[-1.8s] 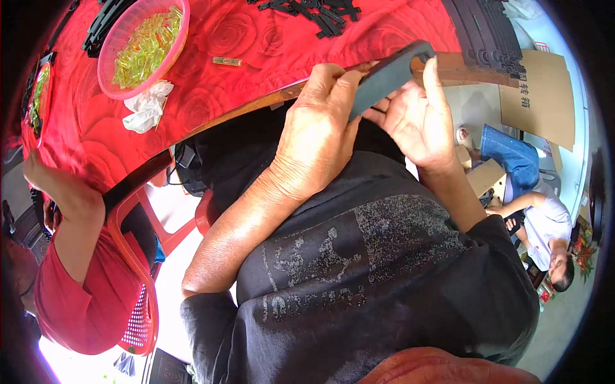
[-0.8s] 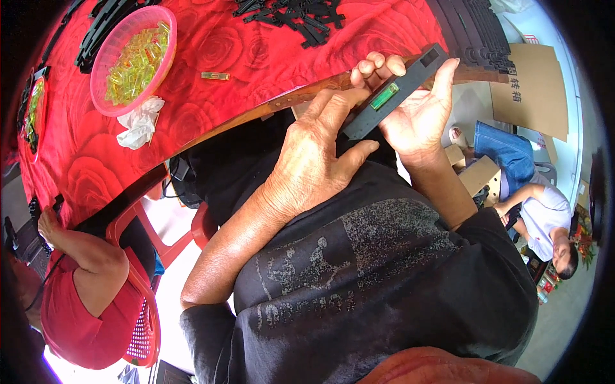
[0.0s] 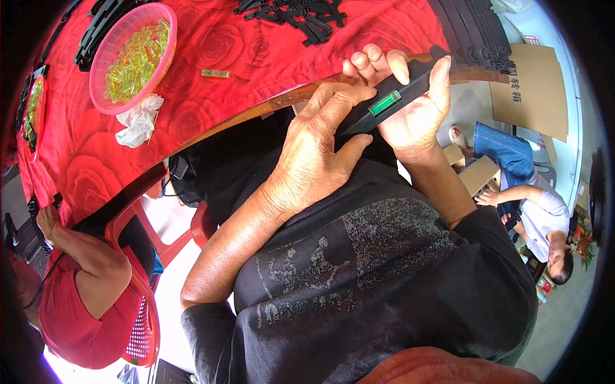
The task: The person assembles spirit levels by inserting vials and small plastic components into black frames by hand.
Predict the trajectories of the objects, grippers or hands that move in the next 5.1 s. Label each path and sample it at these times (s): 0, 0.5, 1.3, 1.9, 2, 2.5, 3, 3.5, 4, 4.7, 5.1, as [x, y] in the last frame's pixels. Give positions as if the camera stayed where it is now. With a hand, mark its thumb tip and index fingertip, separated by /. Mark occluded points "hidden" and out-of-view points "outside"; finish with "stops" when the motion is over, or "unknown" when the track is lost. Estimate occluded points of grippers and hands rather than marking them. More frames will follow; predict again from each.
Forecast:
black spirit level frame with green vial: [385, 101] [377, 93] [359, 83] [341, 75] [344, 74] [353, 79] [349, 83] [352, 90] [356, 90] [371, 72] [380, 68]
left hand: [363, 141]/[372, 97] [360, 133]/[362, 86] [344, 113]/[340, 80] [334, 113]/[323, 93] [338, 112]/[331, 96] [341, 100]/[337, 96] [340, 96]/[337, 100] [335, 110]/[338, 99] [339, 112]/[339, 95] [348, 125]/[363, 87] [340, 81]/[339, 56]
right hand: [450, 59]/[409, 82] [441, 60]/[376, 52] [386, 70]/[374, 68] [388, 73]/[375, 62] [383, 65]/[371, 54] [384, 58]/[351, 42] [368, 77]/[333, 61] [369, 76]/[344, 62] [379, 76]/[349, 61] [406, 53]/[365, 43] [414, 52]/[379, 42]

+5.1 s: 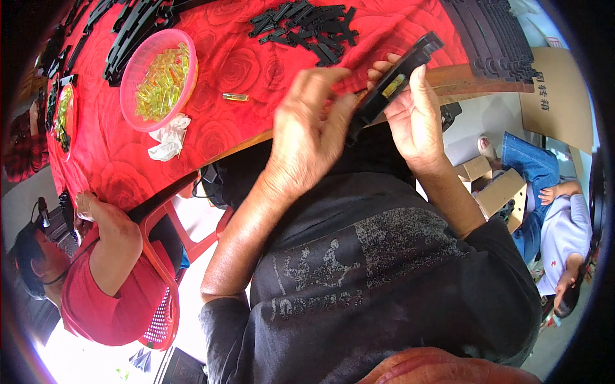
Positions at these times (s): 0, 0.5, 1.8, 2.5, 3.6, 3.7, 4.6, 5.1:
black spirit level frame with green vial: [392, 85] [393, 79] [383, 77] [375, 73] [370, 78] [370, 78] [375, 72] [374, 70]
small black plastic clip: hidden hidden [315, 75] [311, 76] [302, 75] [302, 75] [312, 69] [313, 68]
small black plastic clip: hidden hidden hidden [289, 76] hidden hidden hidden [280, 66]
left hand: [349, 103]/[347, 78] [309, 61]/[321, 48] [306, 84]/[303, 76] [297, 87]/[289, 67] [293, 87]/[291, 79] [291, 88]/[289, 80] [298, 70]/[290, 71] [307, 81]/[298, 81]
right hand: [425, 67]/[391, 58] [423, 59]/[379, 49] [405, 64]/[376, 46] [397, 59]/[367, 42] [388, 64]/[364, 48] [389, 64]/[364, 48] [397, 58]/[368, 40] [399, 59]/[373, 40]

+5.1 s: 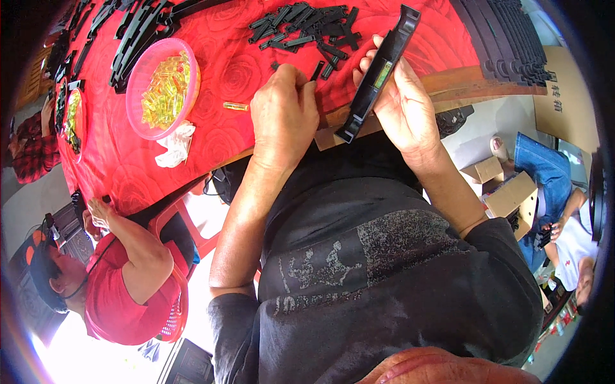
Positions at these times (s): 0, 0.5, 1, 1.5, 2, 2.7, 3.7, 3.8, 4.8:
black spirit level frame with green vial: [380, 74] [380, 75] [381, 74] [380, 79] [382, 78] [386, 81] [386, 85] [386, 84] [379, 81]
small black plastic clip: [316, 73] [357, 93] [370, 97] [375, 92] [377, 91] [382, 93] [382, 96] [382, 96] [374, 98]
left hand: [310, 87]/[301, 86] [351, 98]/[353, 93] [362, 102]/[360, 99] [366, 102]/[362, 99] [368, 101]/[364, 98] [372, 103]/[367, 104] [371, 107]/[366, 108] [372, 107]/[366, 106] [365, 111]/[359, 107]
right hand: [405, 62]/[377, 41] [404, 64]/[376, 41] [403, 68]/[378, 43] [403, 70]/[377, 50] [407, 72]/[380, 48] [406, 80]/[385, 49] [408, 85]/[385, 51] [405, 88]/[385, 51] [386, 77]/[379, 54]

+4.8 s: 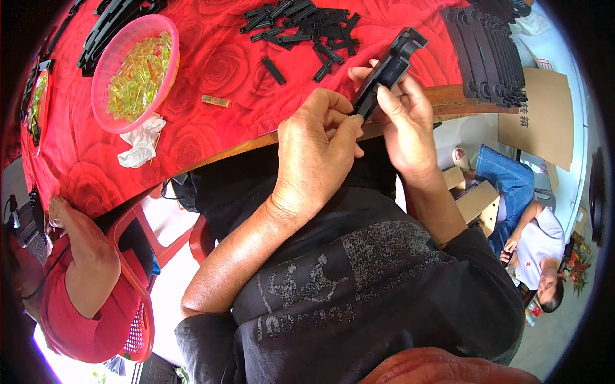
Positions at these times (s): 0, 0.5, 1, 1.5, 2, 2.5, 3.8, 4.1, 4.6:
black spirit level frame with green vial: [373, 90] [383, 94] [376, 85] [370, 96] [377, 101] [382, 107] [382, 109] [377, 110] [378, 105]
small black plastic clip: [366, 108] [376, 114] [366, 105] [359, 111] [368, 109] [374, 113] [372, 118] [372, 117] [379, 112]
left hand: [355, 119]/[349, 114] [362, 127]/[359, 126] [346, 108]/[346, 104] [335, 114]/[339, 109] [340, 119]/[345, 111] [347, 128]/[354, 119] [344, 129]/[351, 120] [347, 121]/[350, 113] [356, 111]/[363, 105]
right hand: [382, 88]/[375, 64] [389, 97]/[386, 62] [377, 88]/[381, 58] [368, 102]/[381, 71] [370, 111]/[393, 70] [368, 122]/[397, 80] [367, 126]/[395, 85] [401, 104]/[399, 77] [435, 82]/[424, 72]

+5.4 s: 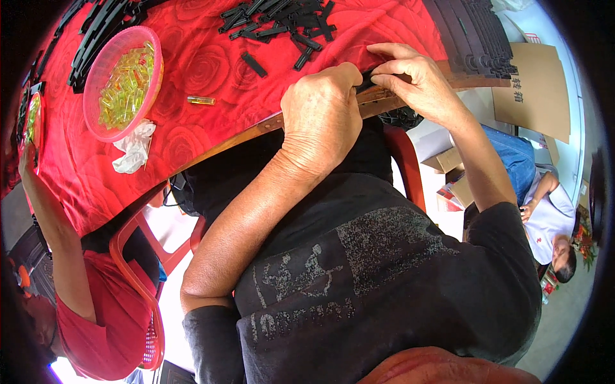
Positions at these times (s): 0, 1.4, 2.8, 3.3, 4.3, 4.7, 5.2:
black spirit level frame with green vial: [364, 81] [348, 90] [352, 91] stops
left hand: [347, 90]/[351, 84] [318, 117]/[319, 95] [339, 126]/[339, 100] [342, 129]/[343, 101] [339, 129]/[335, 104] [340, 128]/[338, 104] [342, 129]/[341, 101]

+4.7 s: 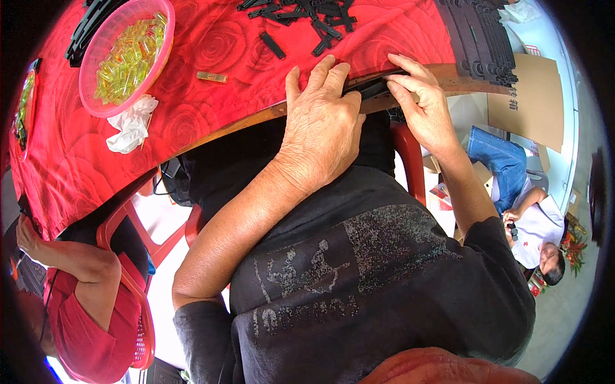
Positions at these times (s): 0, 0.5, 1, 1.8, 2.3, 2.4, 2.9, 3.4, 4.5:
black spirit level frame with green vial: [365, 86] [367, 87] [370, 86] [370, 84] [369, 85] [371, 85] [370, 85] [377, 84] [382, 86]
small black plastic clip: [373, 89] [376, 89] [380, 88] [379, 85] [376, 87] [377, 87] [377, 88] [384, 87] [389, 89]
left hand: [353, 119]/[353, 94] [355, 121]/[356, 92] [361, 119]/[362, 89] [356, 111]/[359, 84] [353, 113]/[354, 88] [354, 113]/[354, 89] [354, 113]/[354, 91] [365, 106]/[367, 84] [367, 104]/[371, 87]
right hand: [392, 86]/[387, 77] [394, 85]/[388, 76] [394, 84]/[390, 77] [394, 78]/[390, 74] [396, 81]/[392, 75] [399, 84]/[393, 76] [401, 85]/[394, 79] [398, 82]/[395, 75] [402, 79]/[408, 78]

